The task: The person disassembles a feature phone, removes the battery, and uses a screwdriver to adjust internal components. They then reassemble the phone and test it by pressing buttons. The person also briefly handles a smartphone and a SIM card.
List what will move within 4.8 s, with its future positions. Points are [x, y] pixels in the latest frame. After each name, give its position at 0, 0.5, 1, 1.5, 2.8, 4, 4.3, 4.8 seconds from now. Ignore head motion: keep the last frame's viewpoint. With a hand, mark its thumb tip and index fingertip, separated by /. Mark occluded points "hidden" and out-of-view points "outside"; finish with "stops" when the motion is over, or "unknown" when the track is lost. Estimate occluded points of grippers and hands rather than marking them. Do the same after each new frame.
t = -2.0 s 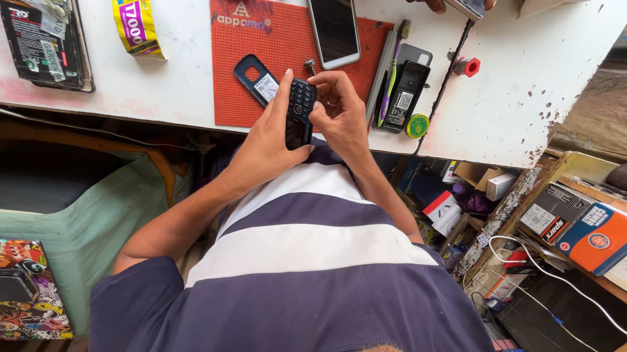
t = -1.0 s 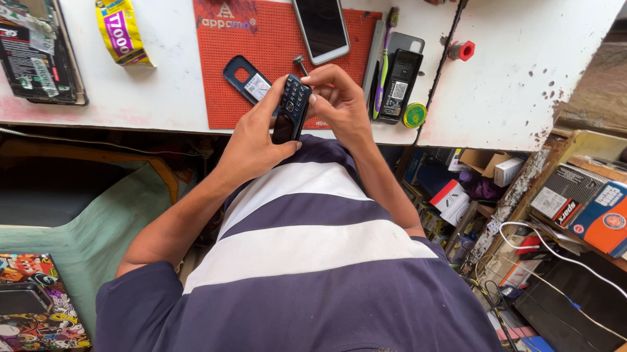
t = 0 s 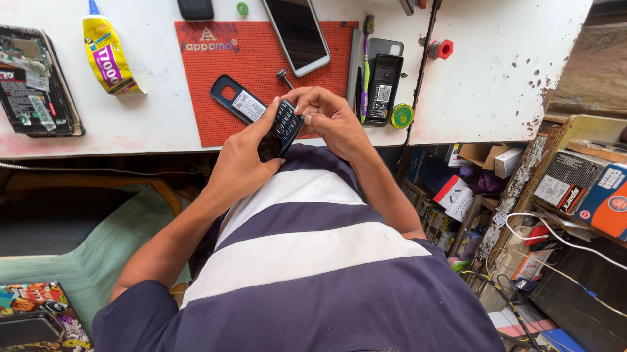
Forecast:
dark blue keypad phone: [280, 131] [288, 137] [285, 119] [267, 102] [268, 132] [266, 112] [261, 101] [261, 85]
left hand: [280, 164]/[275, 95] [279, 167]/[292, 106] [272, 141]/[278, 99] [263, 85]/[255, 54] [275, 117]/[259, 98] [278, 121]/[260, 76] [271, 108]/[251, 58] [263, 95]/[233, 36]
right hand: [303, 117]/[299, 110] [314, 134]/[297, 110] [316, 130]/[309, 97] [284, 144]/[280, 136] [291, 162]/[270, 106] [282, 142]/[276, 77] [278, 132]/[277, 62] [283, 119]/[275, 90]

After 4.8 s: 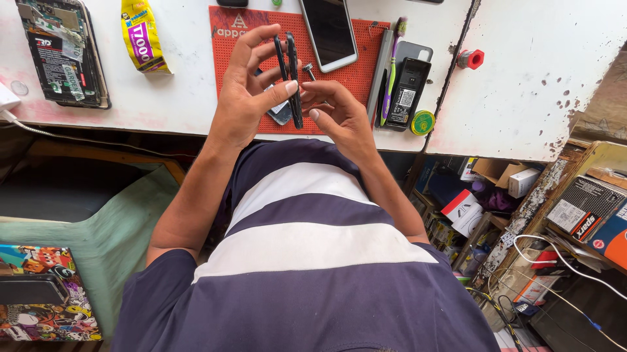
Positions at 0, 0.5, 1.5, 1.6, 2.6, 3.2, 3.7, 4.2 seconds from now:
dark blue keypad phone: [292, 80] [291, 87] [260, 52] [259, 53] hidden [248, 56] stops
large dark smartphone: hidden hidden hidden hidden outside outside [382, 4] [325, 83]
metal safety pin: [374, 27] [374, 27] hidden hidden hidden hidden hidden [350, 77]
left hand: [295, 89]/[274, 29] [296, 100]/[282, 38] [267, 55]/[255, 28] [272, 60]/[266, 40] [278, 8]/[282, 2] outside outside [285, 60]/[309, 56]
right hand: [310, 115]/[306, 86] [322, 105]/[317, 83] unknown

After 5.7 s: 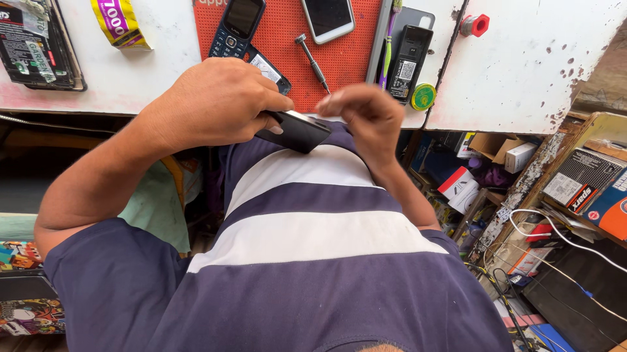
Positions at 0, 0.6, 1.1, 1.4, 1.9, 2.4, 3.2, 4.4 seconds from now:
large dark smartphone: [292, 131] [317, 70] [321, 76] [320, 77] [317, 77] [317, 78] [322, 79] [326, 85]
left hand: [273, 127]/[285, 109] [309, 71]/[308, 54] [295, 27]/[300, 16] [295, 31]/[300, 15] [284, 31]/[292, 13] [286, 29]/[293, 17] [294, 45]/[298, 26] [303, 52]/[302, 29]
right hand: [335, 107]/[336, 100] [329, 72]/[360, 14] [332, 76]/[362, 18] [332, 77]/[361, 18] [329, 79]/[359, 21] [329, 79]/[357, 19] [336, 76]/[359, 16] [341, 78]/[360, 18]

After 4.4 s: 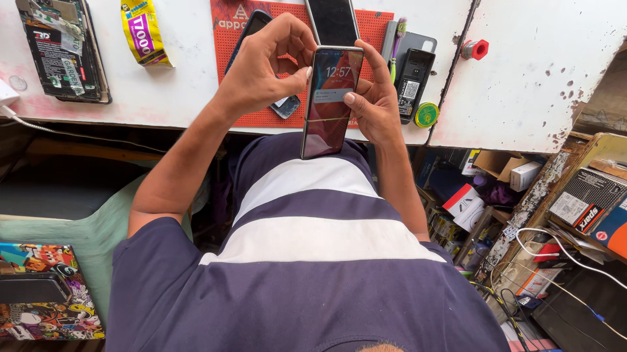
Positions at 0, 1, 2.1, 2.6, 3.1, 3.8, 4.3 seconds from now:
large dark smartphone: [331, 102] [322, 98] [319, 95] [320, 93] [322, 94] [327, 82] outside
left hand: [311, 72]/[310, 51] [292, 60]/[300, 43] [291, 46]/[295, 39] [297, 47]/[301, 38] [288, 44]/[302, 46] [298, 31]/[313, 16] outside
right hand: [345, 95]/[364, 42] [333, 100]/[363, 47] [334, 95]/[358, 44] [335, 93]/[361, 44] [335, 94]/[360, 42] [342, 74]/[360, 13] outside

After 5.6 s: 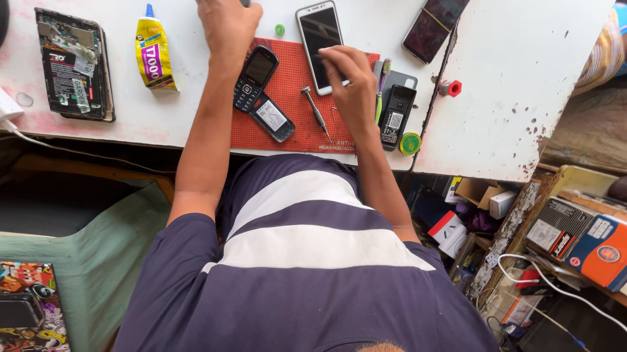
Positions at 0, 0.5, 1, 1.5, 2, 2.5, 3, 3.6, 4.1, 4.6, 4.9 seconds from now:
light blue and black feature phone: hidden [294, 48] [316, 87] [320, 138] [313, 119] [281, 90] [293, 92] [269, 83] [279, 80] [289, 78] [297, 79]
black phone back cover: hidden hidden hidden hidden [333, 97] [310, 54] [297, 63] stops
white and yellow phone battery: hidden hidden hidden hidden hidden [283, 107] [304, 113] [293, 53] stops
small SIM card: hidden hidden hidden hidden hidden hidden hidden hidden hidden [341, 62] [321, 78]
right hand: [326, 64]/[323, 52] [314, 91]/[309, 55] [328, 133]/[323, 91] [330, 170]/[325, 126] [342, 140]/[334, 113] [327, 76]/[333, 45] [302, 115]/[309, 99] [337, 50]/[338, 38] [339, 55]/[347, 47] [349, 65]/[344, 55] [328, 85]/[329, 71]

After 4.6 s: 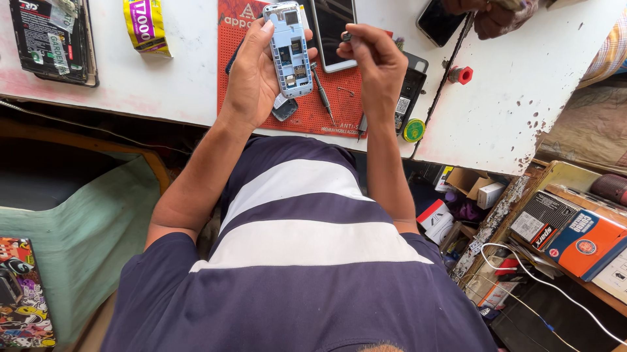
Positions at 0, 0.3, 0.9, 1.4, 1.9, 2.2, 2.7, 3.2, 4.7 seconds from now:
light blue and black feature phone: [289, 50] [297, 51] [308, 55] [307, 54] [289, 58] [288, 61] [280, 62] [260, 59] [274, 52]
white and yellow phone battery: [304, 18] [304, 18] [304, 18] [304, 18] [304, 18] [304, 18] [304, 18] [293, 22] [368, 30]
small SIM card: [346, 36] [325, 52] [318, 50] [317, 53] hidden hidden hidden hidden hidden
left hand: [263, 28]/[288, 19] [271, 29]/[297, 22] [284, 34]/[308, 26] [294, 40]/[308, 24] [294, 59]/[296, 26] [293, 61]/[293, 24] [287, 63]/[287, 24] [270, 61]/[244, 2] [236, 31]/outside
right hand: [354, 40]/[351, 28] [331, 61]/[333, 45] [320, 62]/[323, 52] [327, 63]/[327, 52] [340, 49]/[338, 40] [336, 51]/[335, 43] [338, 59]/[321, 77] [303, 34]/[289, 0] [373, 41]/[370, 18]

